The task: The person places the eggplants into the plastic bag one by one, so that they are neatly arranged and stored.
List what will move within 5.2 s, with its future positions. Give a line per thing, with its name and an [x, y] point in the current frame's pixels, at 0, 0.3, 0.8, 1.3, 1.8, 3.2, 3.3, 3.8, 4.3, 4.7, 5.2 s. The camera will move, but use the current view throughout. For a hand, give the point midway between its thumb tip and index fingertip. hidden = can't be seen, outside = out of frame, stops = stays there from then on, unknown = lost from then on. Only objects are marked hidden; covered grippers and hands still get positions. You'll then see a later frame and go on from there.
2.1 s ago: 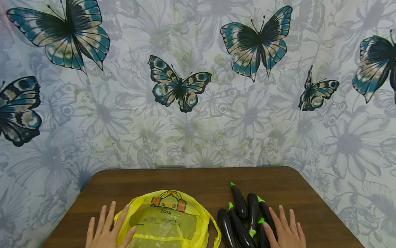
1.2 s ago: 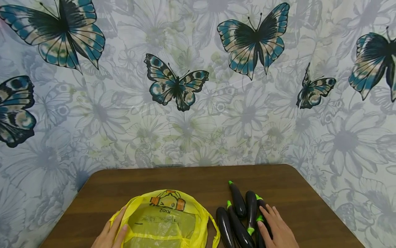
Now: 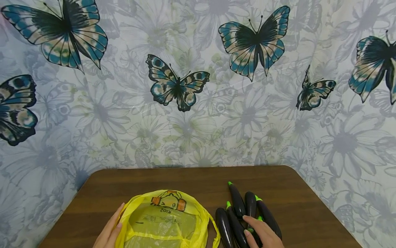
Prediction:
left hand: [122, 214] [126, 216] [127, 219] [128, 222] [126, 221] [131, 225] stops
right hand: [244, 226] [237, 231] [229, 236] [224, 244] [225, 245] [224, 244] [224, 244] [230, 236] [232, 234] [235, 237] [233, 238]

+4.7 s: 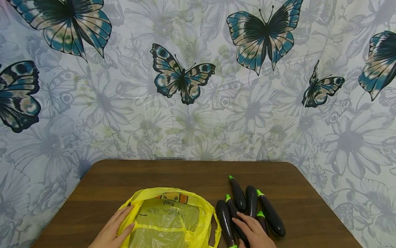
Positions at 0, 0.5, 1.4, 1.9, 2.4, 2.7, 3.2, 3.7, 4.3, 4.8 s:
dark eggplant with green stem: [236, 220] [237, 220] [236, 219] [236, 217] [235, 215] [233, 213] [230, 213] [219, 217] [206, 223] [191, 231]
right hand: [236, 231] [233, 231] [236, 230] [234, 225] [234, 224] [234, 225] [231, 227] [222, 232] [212, 241] outside

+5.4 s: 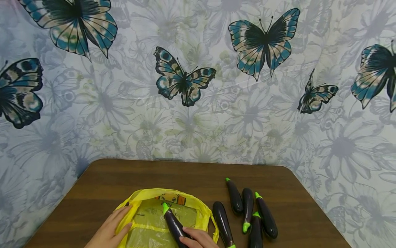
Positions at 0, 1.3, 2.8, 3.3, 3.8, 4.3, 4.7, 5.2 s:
dark eggplant with green stem: [176, 229] [164, 229] [145, 224] [141, 227] [139, 228] [136, 228] stops
right hand: outside outside [143, 245] [140, 242] [137, 244] outside stops

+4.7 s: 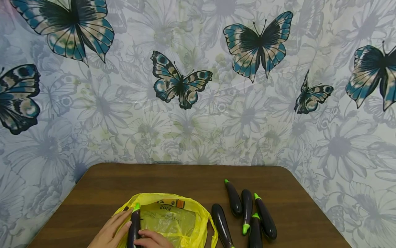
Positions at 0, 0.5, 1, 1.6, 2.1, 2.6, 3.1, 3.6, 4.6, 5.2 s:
left hand: [130, 218] [133, 221] [134, 222] [134, 225] [134, 223] [133, 224] [134, 223] [136, 221] stops

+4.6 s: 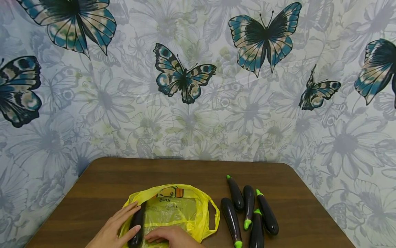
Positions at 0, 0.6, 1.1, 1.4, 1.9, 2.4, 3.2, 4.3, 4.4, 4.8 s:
right hand: [146, 247] [147, 247] [149, 244] [153, 241] [158, 237] [165, 234] [175, 233] [186, 233] [187, 234] [190, 235]

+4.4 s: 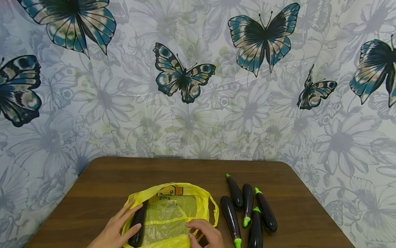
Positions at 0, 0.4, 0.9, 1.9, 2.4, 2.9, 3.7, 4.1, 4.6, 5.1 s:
right hand: [187, 232] [190, 232] [195, 233] [206, 224] [213, 219] [221, 211] [226, 208] [225, 208] [224, 209] [222, 210]

